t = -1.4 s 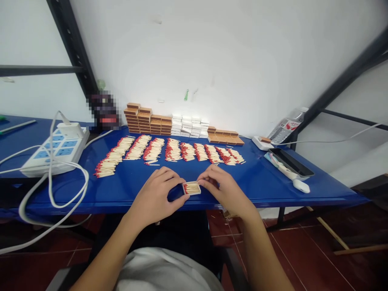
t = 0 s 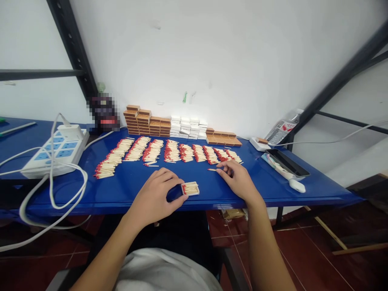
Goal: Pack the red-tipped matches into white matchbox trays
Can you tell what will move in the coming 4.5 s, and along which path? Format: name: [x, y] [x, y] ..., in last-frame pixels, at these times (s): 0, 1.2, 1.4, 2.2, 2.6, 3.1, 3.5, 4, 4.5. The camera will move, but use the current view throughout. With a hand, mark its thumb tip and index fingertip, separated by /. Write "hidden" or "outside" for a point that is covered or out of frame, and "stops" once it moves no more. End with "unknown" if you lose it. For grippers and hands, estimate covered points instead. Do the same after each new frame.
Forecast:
white matchbox tray: [190, 189] [190, 188] [190, 188] [190, 189] [191, 189] [190, 189] [190, 189] [190, 189] [176, 178]
red-tipped match: [213, 170] [192, 185] [191, 186] [190, 185] [190, 186] hidden hidden hidden hidden
red-tipped match: hidden hidden hidden hidden hidden hidden hidden [190, 158] [176, 173]
left hand: [186, 195]/[185, 186] [187, 194]/[186, 185] [187, 194]/[186, 186] [187, 195]/[186, 186] [186, 195]/[186, 186] [187, 195]/[186, 186] [186, 194]/[186, 186] [186, 193]/[186, 186] [173, 182]/[171, 176]
right hand: [218, 169]/[216, 169] [199, 184]/[197, 188] [199, 185]/[199, 188] [197, 183]/[195, 187] [191, 182]/[193, 187] [196, 173]/[197, 176] [178, 159]/[178, 160] [191, 162]/[191, 163] [178, 173]/[182, 174]

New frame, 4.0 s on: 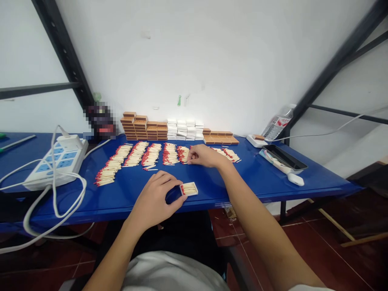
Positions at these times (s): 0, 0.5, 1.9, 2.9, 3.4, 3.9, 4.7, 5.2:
white matchbox tray: [189, 190] [175, 180] [176, 183] [176, 182] [168, 177] [172, 181] [178, 186] [178, 186]
red-tipped match: [189, 159] [174, 175] hidden hidden hidden hidden hidden hidden
left hand: [185, 195]/[185, 188] [172, 184]/[170, 179] [173, 187]/[172, 181] [172, 187]/[171, 181] [165, 182]/[162, 177] [169, 186]/[168, 180] [173, 191]/[172, 185] [174, 191]/[173, 186]
right hand: [189, 163]/[189, 164] [177, 175]/[180, 176] [174, 166]/[176, 167] [179, 164]/[180, 167] [176, 167]/[178, 169] [176, 167]/[175, 168] [174, 169]/[176, 170] [182, 160]/[177, 163]

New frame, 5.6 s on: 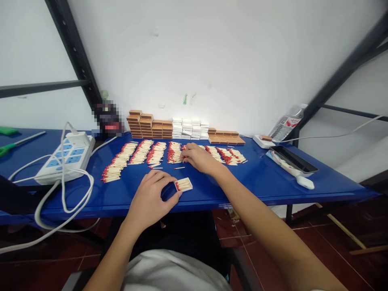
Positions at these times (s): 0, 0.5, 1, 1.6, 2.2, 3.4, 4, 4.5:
white matchbox tray: [184, 185] [185, 185] [184, 185] [184, 185] [184, 185] [173, 181] stops
red-tipped match: [179, 168] [179, 168] [179, 168] [179, 168] [180, 169] [171, 179] hidden hidden
left hand: [180, 190]/[179, 184] [180, 190]/[179, 183] [180, 190]/[179, 184] [180, 190]/[179, 184] [180, 190]/[179, 184] [171, 185]/[168, 179] stops
right hand: [187, 158]/[183, 162] [183, 158]/[182, 162] [184, 157]/[185, 161] [189, 159]/[189, 163] [183, 168]/[184, 170] [172, 183]/[172, 183] [189, 167]/[193, 167] [183, 165]/[183, 165]

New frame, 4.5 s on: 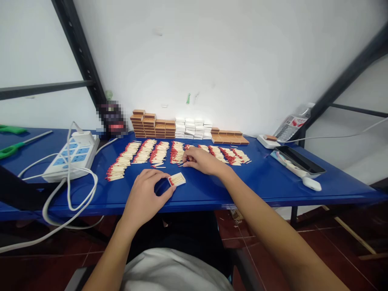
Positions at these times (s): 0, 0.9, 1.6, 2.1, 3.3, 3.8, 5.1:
red-tipped match: [181, 165] [182, 165] [174, 174] hidden hidden hidden hidden
red-tipped match: hidden hidden hidden hidden [176, 163] [173, 173] hidden
right hand: [185, 165]/[185, 164] [185, 164]/[185, 166] [176, 177]/[180, 177] [183, 162]/[185, 164] [180, 163]/[182, 164] [176, 176]/[179, 177] [179, 164]/[174, 163]

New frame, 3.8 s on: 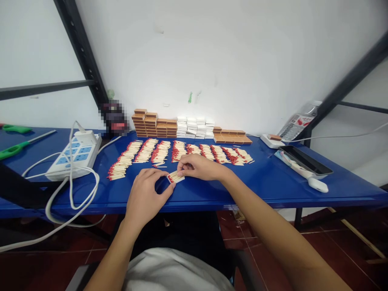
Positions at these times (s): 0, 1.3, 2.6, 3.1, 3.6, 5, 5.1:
red-tipped match: hidden [176, 161] [174, 174] hidden hidden hidden hidden
right hand: [177, 175]/[181, 176] [180, 164]/[175, 163] [176, 177]/[179, 177] [188, 163]/[184, 163] [185, 164]/[184, 166] [181, 165]/[184, 166] [179, 168]/[182, 167]

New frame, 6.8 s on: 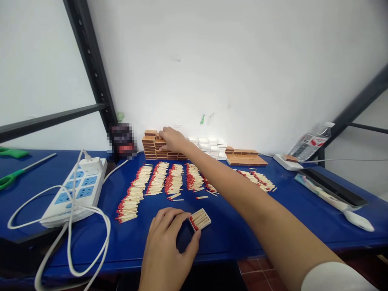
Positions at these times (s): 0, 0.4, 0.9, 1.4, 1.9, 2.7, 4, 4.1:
white matchbox tray: [199, 220] [199, 221] [202, 219] [200, 218] [203, 213] [201, 215] hidden hidden
brown matchbox sleeve: [162, 136] [172, 133] [230, 161] [222, 158] [232, 217] [233, 231] [218, 257] [219, 260]
brown matchbox sleeve: [161, 141] [171, 138] [228, 166] [215, 170] stops
left hand: [194, 229]/[194, 218] [194, 227]/[194, 217] [197, 227]/[195, 218] [197, 225]/[193, 215] [199, 223]/[194, 213] [196, 227]/[191, 211] [206, 244]/[198, 221] [206, 245]/[199, 220]
right hand: [161, 150]/[161, 141] [171, 139]/[175, 137] [219, 162]/[223, 162] [217, 158]/[213, 156] [232, 210]/[220, 205] [231, 218]/[221, 212] [217, 266]/[206, 216] [214, 269]/[205, 218]

